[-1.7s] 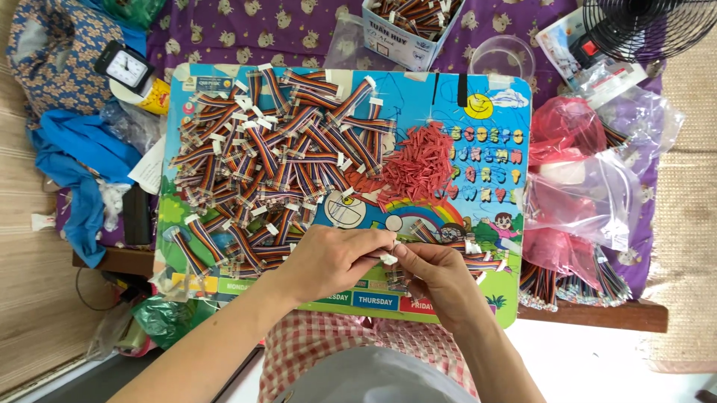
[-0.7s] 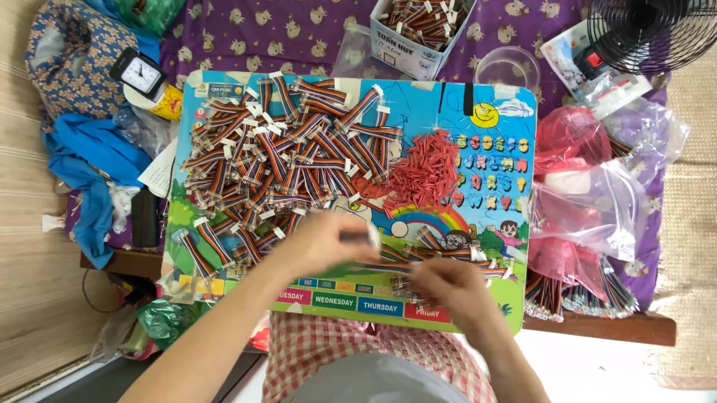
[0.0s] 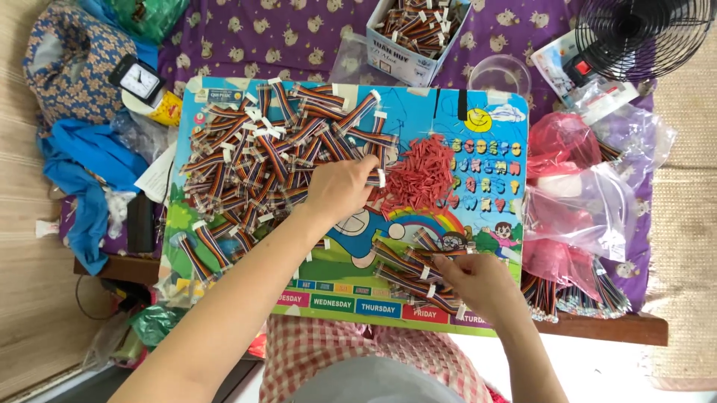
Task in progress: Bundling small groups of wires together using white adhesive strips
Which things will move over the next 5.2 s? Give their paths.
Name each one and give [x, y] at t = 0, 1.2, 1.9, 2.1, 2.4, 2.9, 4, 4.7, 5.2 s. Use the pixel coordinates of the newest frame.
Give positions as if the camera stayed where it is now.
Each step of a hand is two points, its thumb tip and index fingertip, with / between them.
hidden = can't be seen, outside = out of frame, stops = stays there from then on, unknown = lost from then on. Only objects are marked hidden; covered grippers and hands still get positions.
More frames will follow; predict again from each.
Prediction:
multicolor ribbon cable with white connector: [374, 178] [356, 190] [388, 272] [379, 259] [385, 276] [389, 286] [392, 297] [438, 305] [419, 262]
multicolor ribbon cable with white connector: hidden hidden hidden hidden hidden hidden hidden [341, 167] [372, 247]
left hand: [368, 186]/[374, 169] [371, 211]/[370, 203] [384, 281]/[412, 257] [394, 272]/[398, 262] [395, 287]/[401, 288] [407, 306]/[414, 282] [405, 318]/[417, 284] [351, 179]/[337, 184] [369, 256]/[375, 251]
right hand: [434, 263]/[446, 291] [423, 252]/[424, 234] [409, 263]/[404, 257] [400, 269]/[393, 259] [407, 269]/[399, 272] [409, 294]/[406, 281] [419, 297]/[407, 298] [442, 280]/[420, 291] [386, 257]/[389, 245]

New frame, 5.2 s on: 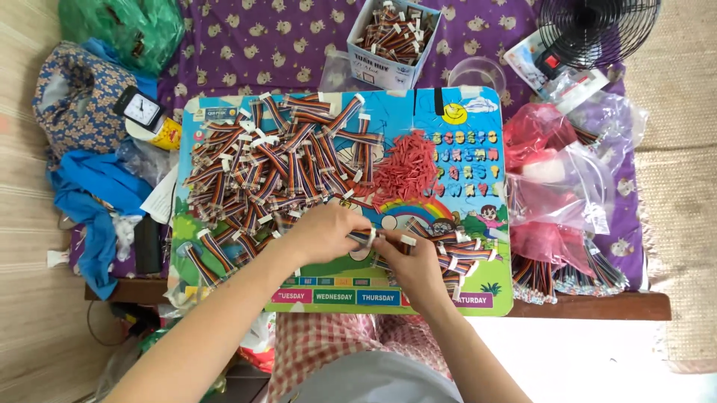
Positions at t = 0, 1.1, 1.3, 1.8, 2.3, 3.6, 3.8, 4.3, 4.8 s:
multicolor ribbon cable with white connector: [403, 244] [423, 268] [423, 274] [428, 271] [420, 265] [434, 285] [432, 296] [446, 299] [430, 296]
multicolor ribbon cable with white connector: [360, 236] [376, 232] [378, 230] [368, 238] [373, 256] [368, 227] [382, 247] [389, 252] hidden
multicolor ribbon cable with white connector: hidden hidden hidden hidden hidden [315, 212] [337, 232] [388, 200] [383, 217]
left hand: [358, 244]/[363, 240] [378, 249]/[382, 238] [388, 243]/[386, 230] [397, 251]/[388, 217] [380, 263]/[390, 243] [340, 223]/[330, 233] [360, 250]/[352, 252] [380, 207]/[379, 202] [387, 234]/[396, 221]
right hand: [372, 242]/[375, 232] [390, 248]/[395, 244] [392, 250]/[395, 245] [401, 246]/[403, 243] [389, 253]/[388, 262] [409, 234]/[397, 236] [407, 247]/[405, 245] [417, 252]/[412, 255] [411, 256]/[408, 260]

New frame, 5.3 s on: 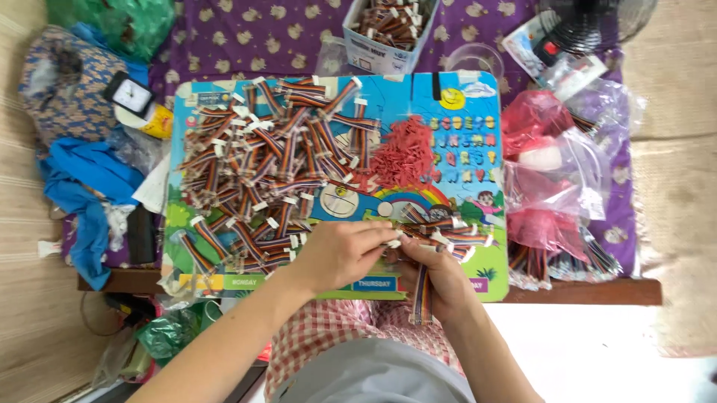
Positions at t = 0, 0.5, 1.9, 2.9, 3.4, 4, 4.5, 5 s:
multicolor ribbon cable with white connector: [422, 287] [424, 290] [400, 294] [406, 295] [397, 300] [396, 304] [408, 307] [418, 272]
multicolor ribbon cable with white connector: [390, 241] [370, 236] [370, 223] [360, 246] [358, 248] [357, 250] [357, 249] [351, 230]
left hand: [380, 246]/[395, 238] [389, 263]/[397, 211] [375, 243]/[370, 232] [367, 249]/[375, 234] [366, 255]/[375, 240] [368, 258]/[376, 241] [359, 254]/[373, 234] [365, 242]/[361, 237]
right hand: [400, 241]/[397, 252] [396, 241]/[391, 250] [380, 243]/[377, 249] [387, 248]/[381, 255] [378, 248]/[371, 253] [371, 255]/[365, 269] [379, 254]/[382, 271] [428, 232]/[414, 252]

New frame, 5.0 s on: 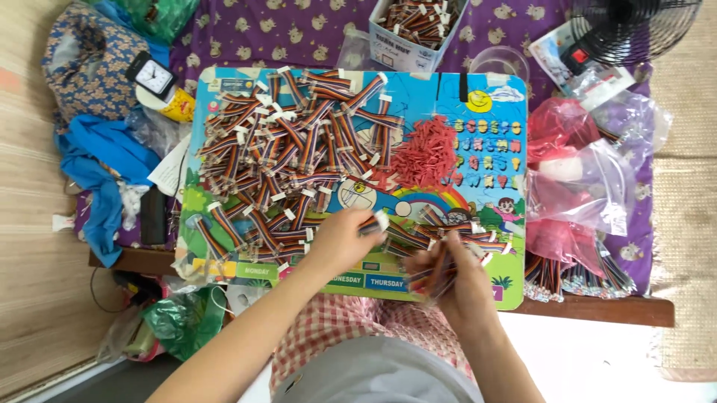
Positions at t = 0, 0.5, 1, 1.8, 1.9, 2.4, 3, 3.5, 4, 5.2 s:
multicolor ribbon cable with white connector: [438, 272] [431, 272] [377, 226] hidden hidden hidden hidden hidden hidden hidden
multicolor ribbon cable with white connector: [372, 225] [407, 205] [345, 171] hidden hidden hidden hidden hidden hidden hidden
bunch of multicolor ribbon cables: hidden hidden hidden hidden hidden [332, 167] [342, 85] [294, 70] [301, 45] [420, 261]
multicolor ribbon cable with white connector: hidden hidden hidden hidden hidden hidden hidden [246, 186] [217, 181] [359, 253]
left hand: [386, 238]/[381, 233] [400, 219]/[400, 210] [351, 192]/[346, 183] [241, 124]/[246, 126] [221, 123]/[223, 147] [270, 150]/[268, 145] [270, 175]/[276, 169] [255, 185]/[258, 190] [234, 175]/[250, 186] [371, 270]/[369, 234]
right hand: [451, 232]/[435, 252] [408, 245]/[409, 246] [358, 234]/[369, 243] [219, 344]/[211, 310] outside [315, 189]/[330, 187] [348, 103]/[332, 86] [286, 68]/[301, 71] [302, 62]/[292, 61] [386, 248]/[383, 244]

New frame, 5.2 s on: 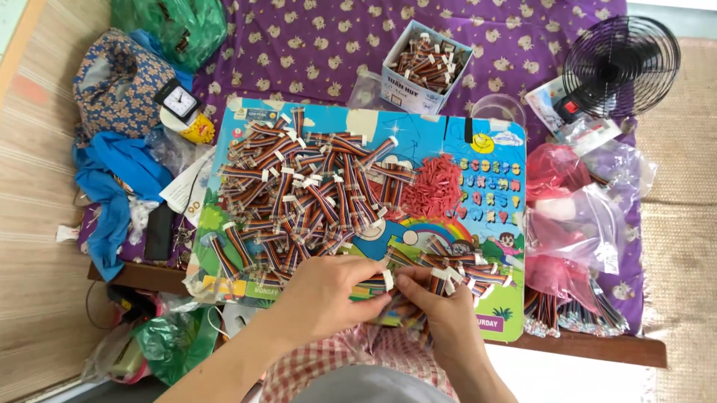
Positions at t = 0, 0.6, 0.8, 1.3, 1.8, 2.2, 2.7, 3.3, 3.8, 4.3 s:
bunch of multicolor ribbon cables: [431, 293] [445, 296] [441, 300] [449, 302] [474, 294] [489, 282] [450, 263] [569, 301] [513, 277] [477, 286]
multicolor ribbon cable with white connector: [374, 283] [387, 290] [388, 294] [403, 290] [469, 262] hidden hidden hidden hidden hidden
multicolor ribbon cable with white connector: hidden hidden hidden hidden hidden [401, 180] [411, 191] [460, 216] [447, 223] [436, 253]
left hand: [388, 301]/[386, 266] [405, 298]/[408, 276] [399, 300]/[407, 277] [421, 293]/[422, 284] [479, 269]/[485, 259] [390, 174]/[403, 161] [434, 204]/[431, 200] [446, 225]/[442, 232] [461, 236]/[467, 228] [452, 266]/[455, 253]
right hand: [399, 279]/[396, 275] [409, 289]/[410, 303] [407, 292]/[405, 306] [414, 295]/[420, 305] [490, 265]/[463, 259] [471, 258]/[469, 254] [446, 229]/[433, 218] [558, 271]/[562, 269] [487, 254]/[491, 253] [457, 267]/[449, 257]

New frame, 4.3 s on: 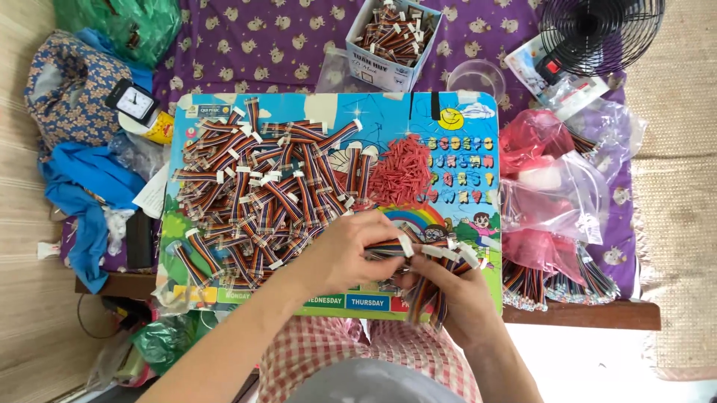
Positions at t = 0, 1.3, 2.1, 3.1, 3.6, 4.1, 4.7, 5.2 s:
bunch of multicolor ribbon cables: [437, 278] [437, 277] [460, 273] [465, 280] [458, 278] [451, 276] stops
multicolor ribbon cable with white connector: [390, 247] [377, 270] hidden hidden hidden hidden hidden hidden
multicolor ribbon cable with white connector: [353, 170] [353, 170] [350, 162] [423, 196] [420, 237] [399, 247] [389, 247] [395, 250]
left hand: [402, 263]/[407, 247] [384, 274]/[400, 264] [361, 173]/[343, 173] [414, 202]/[417, 206] [413, 245]/[434, 236] [411, 260]/[418, 245] [409, 265]/[419, 239] [404, 258]/[420, 239]
right hand: [415, 260]/[409, 249] [395, 275]/[390, 273] [466, 238]/[469, 252] [434, 250]/[432, 258] [435, 249]/[430, 253] [421, 251]/[420, 256] [415, 246]/[408, 249] [418, 249]/[417, 263]

